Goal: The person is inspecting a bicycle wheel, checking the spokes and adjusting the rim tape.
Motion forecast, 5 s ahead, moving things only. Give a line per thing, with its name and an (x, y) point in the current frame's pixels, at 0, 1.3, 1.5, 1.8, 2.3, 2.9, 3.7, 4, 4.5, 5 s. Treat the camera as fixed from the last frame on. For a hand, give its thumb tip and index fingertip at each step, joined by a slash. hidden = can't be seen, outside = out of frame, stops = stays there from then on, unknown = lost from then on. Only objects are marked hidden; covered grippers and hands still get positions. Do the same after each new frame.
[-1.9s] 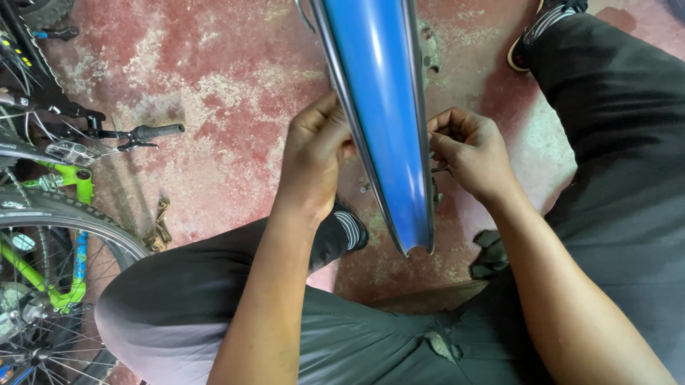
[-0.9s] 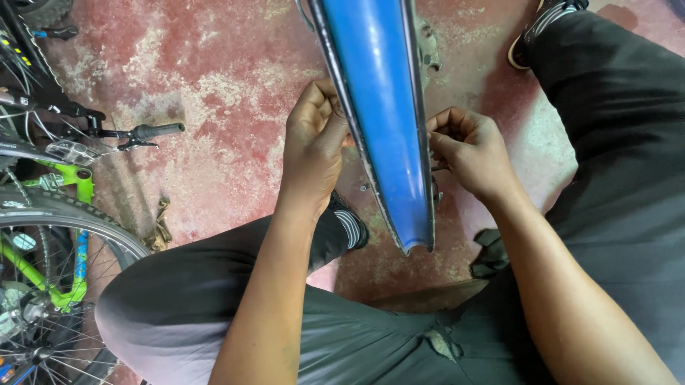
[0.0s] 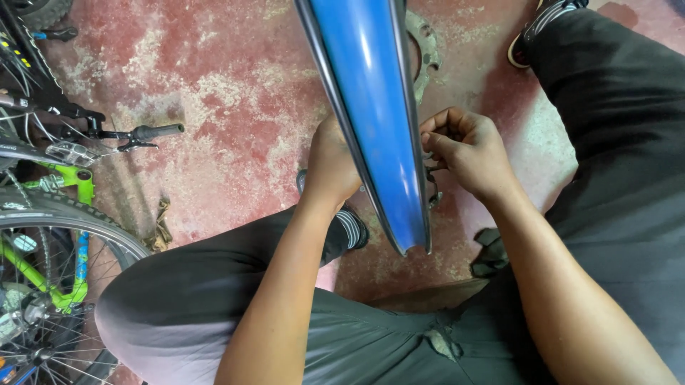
bicycle wheel with blue rim tape: (375, 112) (362, 109) (367, 108) (376, 109) (365, 108) (365, 107) (377, 105) (394, 108) (393, 107) (382, 107)
left hand: (385, 120)/(388, 125) (400, 118)/(396, 138) (400, 119)/(395, 140) (400, 119)/(393, 144) (401, 118)/(391, 147) (400, 115)/(387, 153) (400, 112)/(381, 161) (396, 110)/(377, 162) (386, 119)/(394, 121) (382, 136)/(383, 148)
right hand: (426, 138)/(422, 136) (412, 169)/(409, 162) (412, 171)/(407, 164) (409, 171)/(408, 168) (403, 176)/(403, 165) (407, 180)/(401, 169) (396, 178)/(403, 170) (412, 179)/(417, 175) (408, 185)/(421, 178) (443, 122)/(455, 112)

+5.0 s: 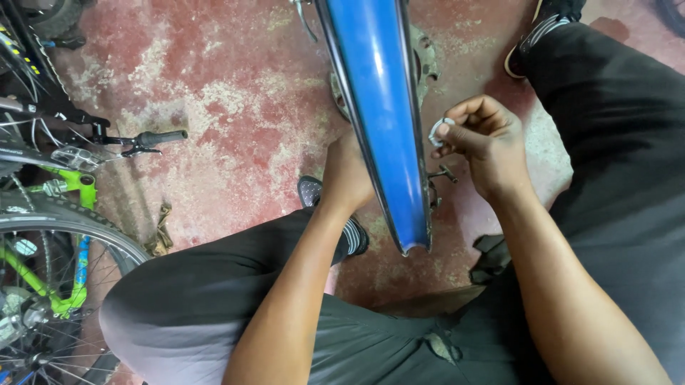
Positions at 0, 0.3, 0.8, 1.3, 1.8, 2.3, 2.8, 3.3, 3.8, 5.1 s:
bicycle wheel with blue rim tape: (381, 112) (378, 113) (385, 115) (383, 115) (392, 116) (410, 114) (428, 115) (454, 117) (453, 120) (458, 116)
small round metal spoke wrench: (440, 133) (450, 123) (450, 121) (448, 123) (446, 123) (449, 114) (450, 116) stops
left hand: (381, 141)/(382, 152) (371, 139)/(374, 158) (365, 128)/(370, 137) (368, 127)/(375, 132) (371, 128)/(374, 135) (366, 103)/(374, 115) (322, 97)/(345, 100) (338, 102)/(351, 107) (339, 103)/(356, 109) (342, 106)/(359, 111)
right hand: (440, 127)/(452, 118) (452, 117)/(456, 111) (454, 114)/(450, 109) (452, 116)/(447, 110) (448, 117)/(443, 111) (449, 112)/(444, 109) (459, 112)/(458, 112) (468, 112)/(465, 110) (456, 113)/(453, 112) (455, 114)/(452, 111)

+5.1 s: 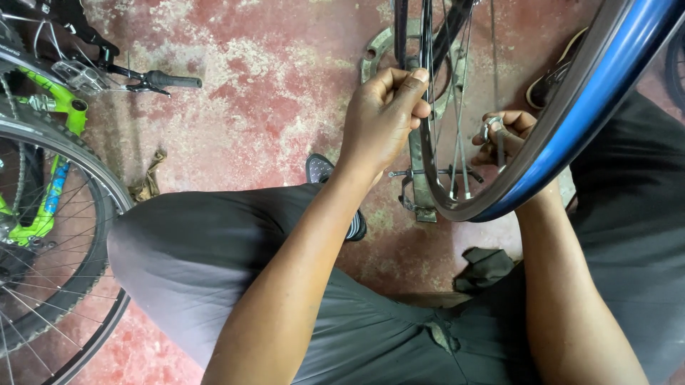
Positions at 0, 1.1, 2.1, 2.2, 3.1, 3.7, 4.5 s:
small round metal spoke wrench: (491, 127) (492, 126) (488, 127) (487, 129) (488, 130) (485, 127) (464, 139)
left hand: (421, 78)/(428, 89) (436, 86)/(436, 98) (453, 113)/(439, 115) (446, 117)/(434, 118) (445, 109)/(423, 93) (450, 103)/(440, 116) (438, 119)/(439, 120)
right hand: (496, 122)/(492, 119) (496, 122)/(493, 119) (492, 125)/(490, 121) (492, 127)/(490, 122) (493, 129)/(487, 124) (491, 126)/(486, 121) (465, 138)/(464, 133)

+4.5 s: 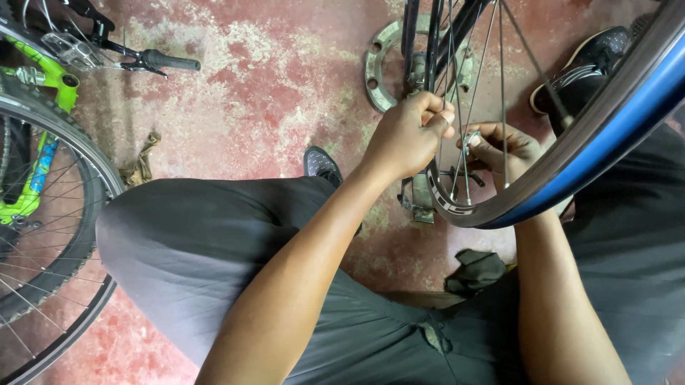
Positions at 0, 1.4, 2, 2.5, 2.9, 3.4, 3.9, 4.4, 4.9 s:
bicycle wheel with blue rim tape: (548, 112) (544, 113) (542, 108) (538, 107) (519, 106) (510, 111) stops
small round metal spoke wrench: (470, 140) (472, 139) (470, 149) (452, 168) (451, 177) (449, 175) (440, 175) (441, 178) (438, 182)
left hand: (448, 118)/(449, 119) (442, 123)/(442, 121) (434, 127)/(434, 108) (446, 125)/(434, 104) (453, 137)/(444, 110) (459, 136)/(448, 109) (454, 130)/(441, 107) stops
right hand: (471, 139)/(470, 134) (473, 139)/(471, 134) (462, 145)/(461, 136) (445, 165)/(452, 156) (449, 177)/(450, 166) (447, 177)/(444, 164) (451, 174)/(439, 158) (451, 173)/(444, 160) (440, 177)/(444, 167)

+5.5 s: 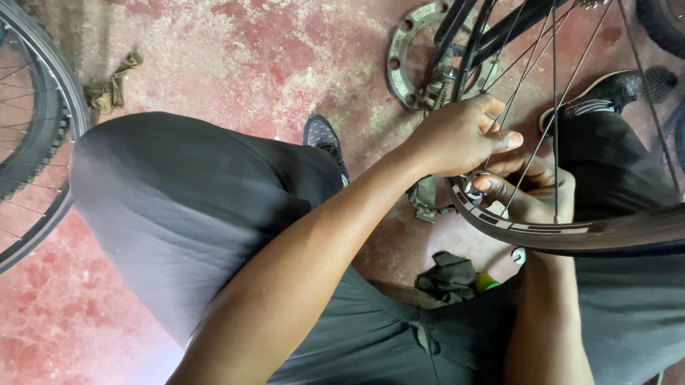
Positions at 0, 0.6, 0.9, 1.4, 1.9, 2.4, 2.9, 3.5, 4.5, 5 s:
bicycle wheel with blue rim tape: (567, 126) (570, 128) (578, 129) (581, 130) (585, 129) (584, 128) stops
small round metal spoke wrench: (473, 189) (511, 170) (494, 171) (477, 173) hidden hidden hidden hidden (507, 155) (510, 153)
left hand: (515, 141)/(495, 110) (505, 136)/(492, 108) (513, 138)/(491, 112) (530, 147)/(507, 118) (524, 146)/(503, 116) (516, 140)/(497, 116) (523, 147)/(502, 118) (528, 155)/(503, 122) (507, 139)/(488, 115) (487, 133)/(491, 128)
right hand: (482, 185)/(490, 173) (513, 169)/(528, 158) (498, 165)/(507, 156) (480, 158)/(499, 161) (477, 167)/(483, 161) (459, 166)/(477, 161) (470, 170)/(480, 167) (461, 172)/(471, 176) (495, 151)/(508, 150) (499, 150)/(511, 144)

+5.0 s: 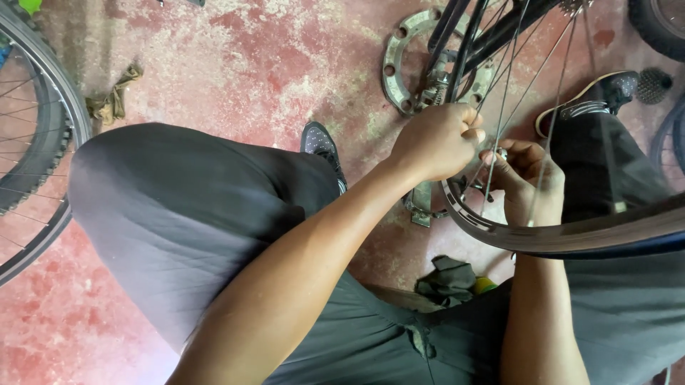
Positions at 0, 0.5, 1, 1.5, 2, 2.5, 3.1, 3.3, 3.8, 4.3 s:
bicycle wheel with blue rim tape: (565, 128) (565, 131) (572, 130) (579, 133) (564, 131) (532, 124) (477, 111) (460, 102) (472, 110) (623, 129)
small round metal spoke wrench: (500, 155) (502, 156) (505, 157) (522, 159) (543, 161) (567, 164) (552, 153) stops
left hand: (475, 135)/(480, 131) (534, 65)/(517, 111) (504, 79)/(485, 116) (471, 87)/(463, 106) (452, 99)/(446, 108) (462, 89)/(449, 113) (483, 80)/(467, 92) (485, 83)/(467, 94) (471, 85)/(461, 102) (609, 33)/(616, 61)
right hand: (489, 152)/(501, 146) (495, 160)/(502, 148) (498, 157)/(505, 149) (528, 143)/(521, 152) (568, 163)/(556, 148) (553, 152)/(569, 163) (541, 147)/(548, 141) (536, 148)/(545, 140) stops

